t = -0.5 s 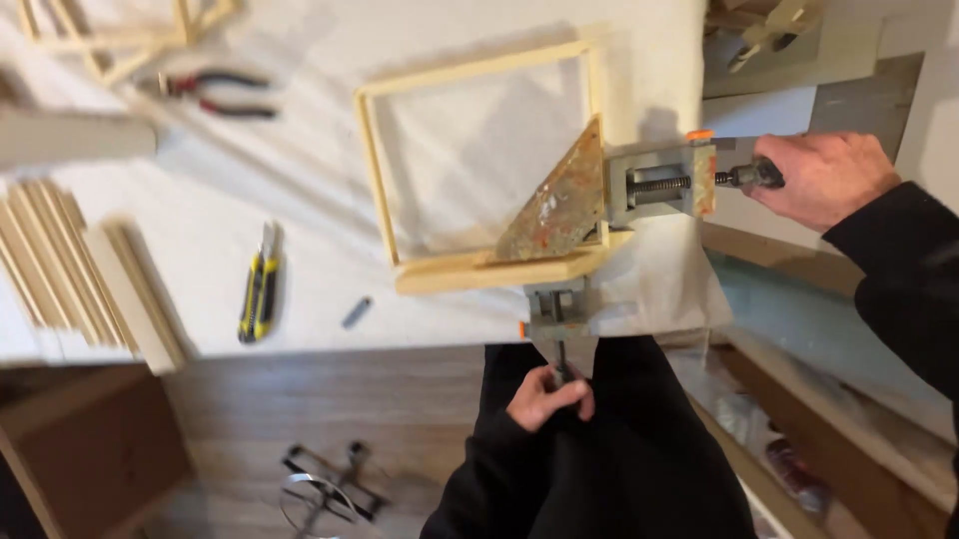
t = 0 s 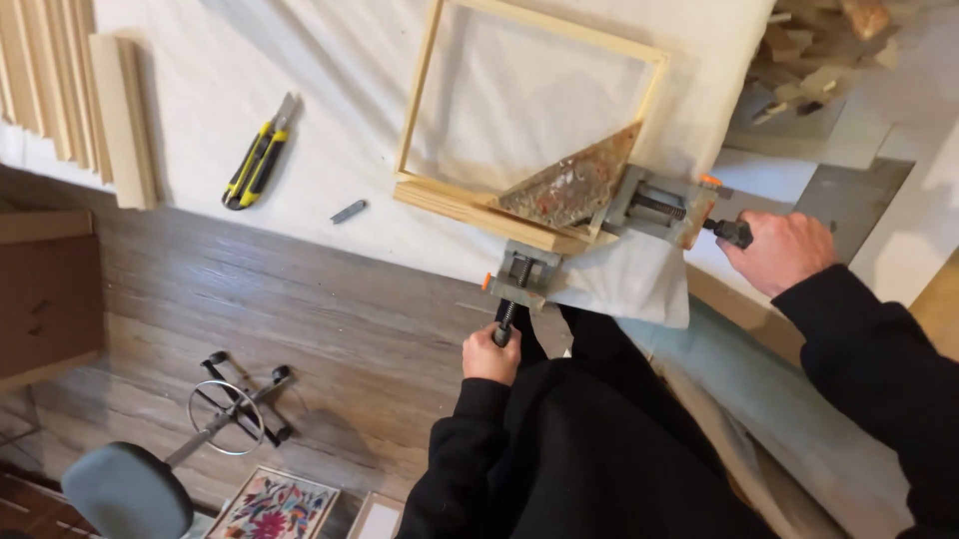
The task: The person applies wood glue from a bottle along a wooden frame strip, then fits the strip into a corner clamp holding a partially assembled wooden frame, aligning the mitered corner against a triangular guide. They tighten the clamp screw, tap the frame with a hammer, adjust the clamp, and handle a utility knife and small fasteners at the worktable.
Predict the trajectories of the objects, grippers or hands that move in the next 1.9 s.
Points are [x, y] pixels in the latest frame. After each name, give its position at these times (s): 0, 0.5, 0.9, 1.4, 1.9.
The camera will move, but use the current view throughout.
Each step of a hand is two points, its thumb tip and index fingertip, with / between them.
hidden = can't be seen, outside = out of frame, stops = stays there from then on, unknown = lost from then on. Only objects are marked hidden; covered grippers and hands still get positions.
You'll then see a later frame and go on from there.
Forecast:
small gray strip of metal fasteners: [349, 211] [349, 211] [312, 219] [319, 359] hidden
left hand: [520, 329]/[512, 341] [394, 239]/[366, 214] [331, 229]/[320, 213] [316, 363]/[333, 354] [321, 382]/[330, 371]

